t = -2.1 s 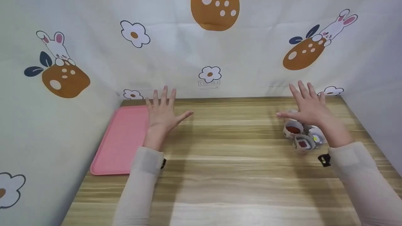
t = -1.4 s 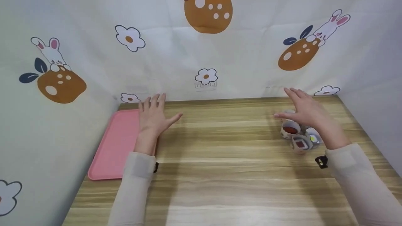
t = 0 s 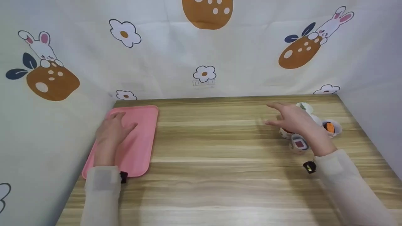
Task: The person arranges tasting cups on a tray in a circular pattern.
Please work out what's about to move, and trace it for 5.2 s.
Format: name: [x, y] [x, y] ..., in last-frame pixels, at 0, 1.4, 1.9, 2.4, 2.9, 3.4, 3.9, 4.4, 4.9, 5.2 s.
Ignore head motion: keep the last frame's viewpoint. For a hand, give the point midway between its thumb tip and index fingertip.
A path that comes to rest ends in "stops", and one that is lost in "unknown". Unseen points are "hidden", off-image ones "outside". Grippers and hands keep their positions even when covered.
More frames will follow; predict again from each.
pink tray: [126, 141] [126, 140] [128, 142] [132, 142] [137, 141] [145, 138] [152, 138] [164, 142] [176, 145] [182, 145]
left hand: [128, 120] [93, 155] [92, 154] [96, 154] [101, 154] [110, 151] [117, 150] [131, 145] [145, 141] [151, 136]
right hand: [262, 115] [247, 126] [233, 129] [210, 137] [187, 141] [175, 146] [177, 144] [193, 131] [208, 119] [214, 120]

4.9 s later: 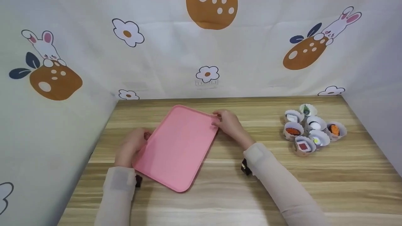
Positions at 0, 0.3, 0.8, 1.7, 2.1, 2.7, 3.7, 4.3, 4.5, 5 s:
pink tray: [178, 146] [184, 146] [190, 146] [206, 135] [211, 133] [220, 134] [230, 133] stops
left hand: [148, 141] [153, 136] [153, 133] [161, 138] [169, 139] [177, 135] [188, 131] [190, 143] stops
right hand: [210, 119] [217, 121] [226, 124] [246, 126] [253, 129] [263, 136] [273, 140] stops

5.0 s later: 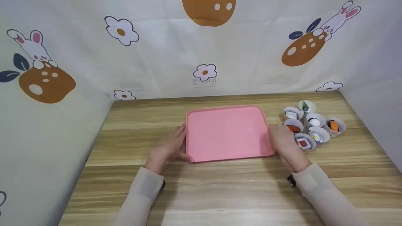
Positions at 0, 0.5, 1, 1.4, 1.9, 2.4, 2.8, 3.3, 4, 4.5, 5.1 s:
right hand: [272, 138] [272, 145] [270, 132] [279, 124] [303, 115] [328, 113] [341, 111] [346, 115] [341, 119] [335, 123] [331, 124]

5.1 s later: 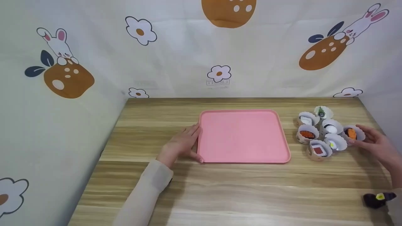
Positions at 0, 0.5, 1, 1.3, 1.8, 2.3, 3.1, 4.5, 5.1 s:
paper cup with orange sushi: [353, 134] [353, 135] [357, 135] [359, 135] [361, 133] [360, 129] [353, 127] [325, 124] [313, 121]
right hand: [349, 132] [350, 133] [354, 132] [358, 132] [363, 131] [361, 127] [352, 125] [324, 122] [314, 120]

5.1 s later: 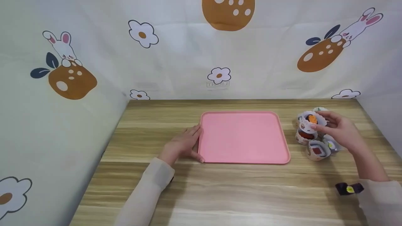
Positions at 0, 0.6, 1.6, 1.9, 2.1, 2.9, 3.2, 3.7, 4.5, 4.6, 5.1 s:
paper cup with orange sushi: [312, 122] [305, 120] [289, 120] [282, 119] [277, 119] [256, 116] [248, 115] [243, 113] stops
right hand: [312, 121] [304, 119] [287, 118] [280, 118] [275, 118] [254, 115] [246, 114] [241, 112] stops

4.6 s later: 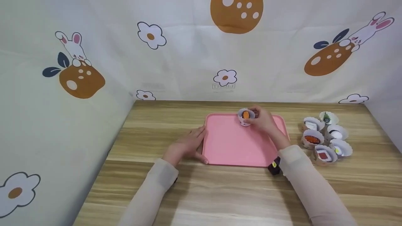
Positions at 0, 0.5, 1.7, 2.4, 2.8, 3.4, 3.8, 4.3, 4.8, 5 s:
right hand: [244, 116] [244, 116] [261, 117] [287, 120] [299, 122] [319, 130] [334, 135] [343, 139] [344, 144] [342, 146]

